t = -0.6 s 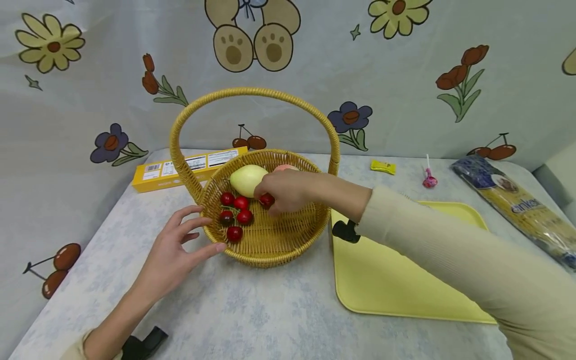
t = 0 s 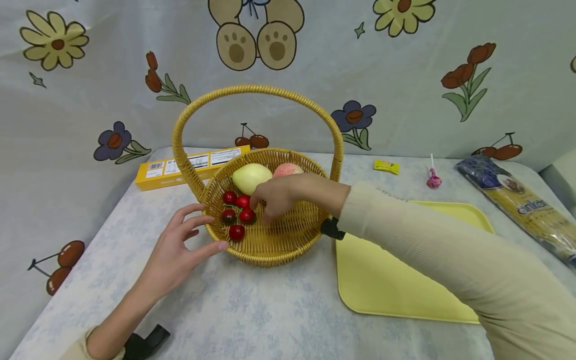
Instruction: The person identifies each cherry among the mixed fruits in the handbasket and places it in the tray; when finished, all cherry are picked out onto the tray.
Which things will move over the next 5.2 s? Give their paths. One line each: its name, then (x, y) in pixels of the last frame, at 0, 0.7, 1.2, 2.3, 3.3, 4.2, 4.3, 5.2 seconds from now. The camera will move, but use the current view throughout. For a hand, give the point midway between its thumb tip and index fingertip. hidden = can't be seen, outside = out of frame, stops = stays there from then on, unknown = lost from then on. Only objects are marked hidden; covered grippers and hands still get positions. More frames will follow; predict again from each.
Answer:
red cherry: (270, 203) (268, 207) (270, 205) (354, 224) (367, 233) stops
right hand: (260, 217) (272, 217) (272, 216) (351, 232) (367, 238) (363, 229) (358, 229) (283, 225)

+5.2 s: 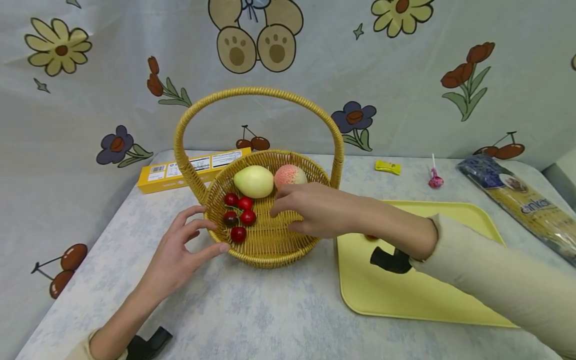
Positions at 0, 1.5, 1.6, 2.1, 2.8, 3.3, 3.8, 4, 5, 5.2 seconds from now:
red cherry: (248, 217) (248, 217) (248, 217) (246, 220) (253, 223) (261, 227) (289, 219) (310, 220) (391, 229) (390, 231)
right hand: (284, 225) (247, 227) (250, 228) (253, 230) (262, 237) (261, 238) (287, 229) (309, 231) (390, 235) (390, 235)

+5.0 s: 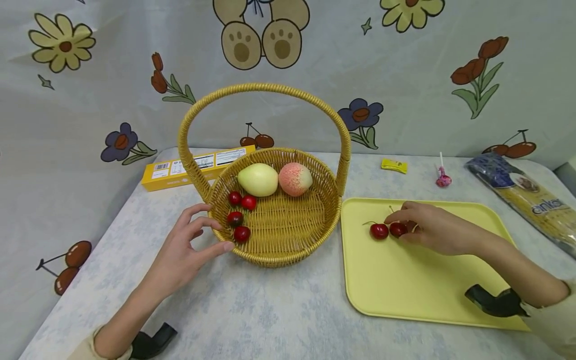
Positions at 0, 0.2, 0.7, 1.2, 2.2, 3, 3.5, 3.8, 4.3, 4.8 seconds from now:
red cherry: (241, 234) (241, 234) (241, 234) (241, 234) (241, 234) (241, 234) (242, 233) (253, 229) (267, 225) (289, 232)
right hand: (397, 235) (397, 235) (399, 232) (369, 233) (258, 222) (248, 240) (249, 243) (256, 238) (270, 234) (289, 243)

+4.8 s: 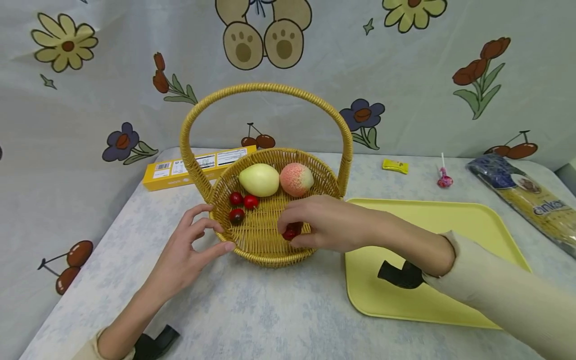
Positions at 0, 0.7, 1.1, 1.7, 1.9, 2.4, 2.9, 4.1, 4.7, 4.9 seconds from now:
red cherry: (291, 232) (360, 226) (408, 220) (418, 235) stops
right hand: (291, 244) (358, 235) (408, 224) (420, 238) (418, 238) (422, 233) (412, 233) (275, 197) (247, 209) (247, 213)

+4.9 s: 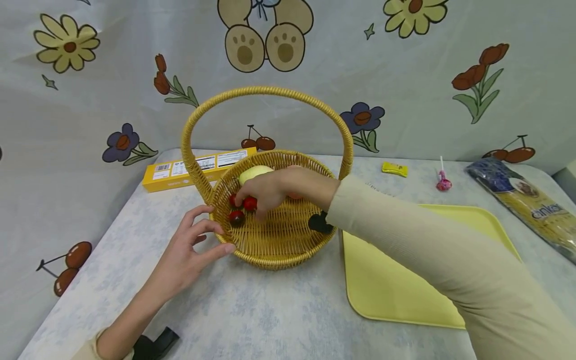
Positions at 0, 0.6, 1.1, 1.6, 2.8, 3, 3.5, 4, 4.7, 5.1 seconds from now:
bright red cherry: (250, 204) (250, 207) (251, 210) (254, 214) (353, 226) (383, 235) (425, 234) (441, 237) stops
right hand: (248, 215) (248, 220) (253, 220) (259, 219) (347, 235) (377, 243) (425, 236) (440, 242) (439, 242) (440, 237)

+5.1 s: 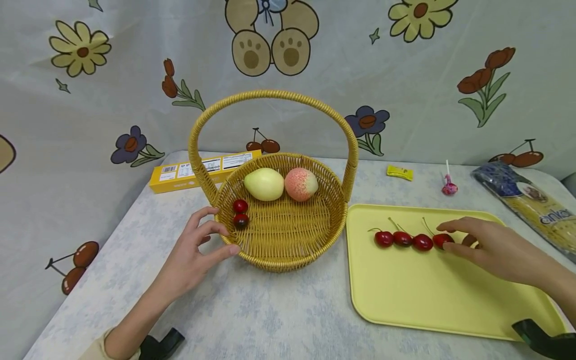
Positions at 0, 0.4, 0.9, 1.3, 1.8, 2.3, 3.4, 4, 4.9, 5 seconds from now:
dark red cherry: (241, 221) (241, 221) (241, 221) (241, 221) (241, 221) (241, 221) (243, 221) (246, 224) (291, 220) (299, 223)
right hand: (445, 241) (430, 241) (381, 239) (350, 233) (293, 212) (247, 217) (246, 230) (253, 235) (288, 229) (295, 232)

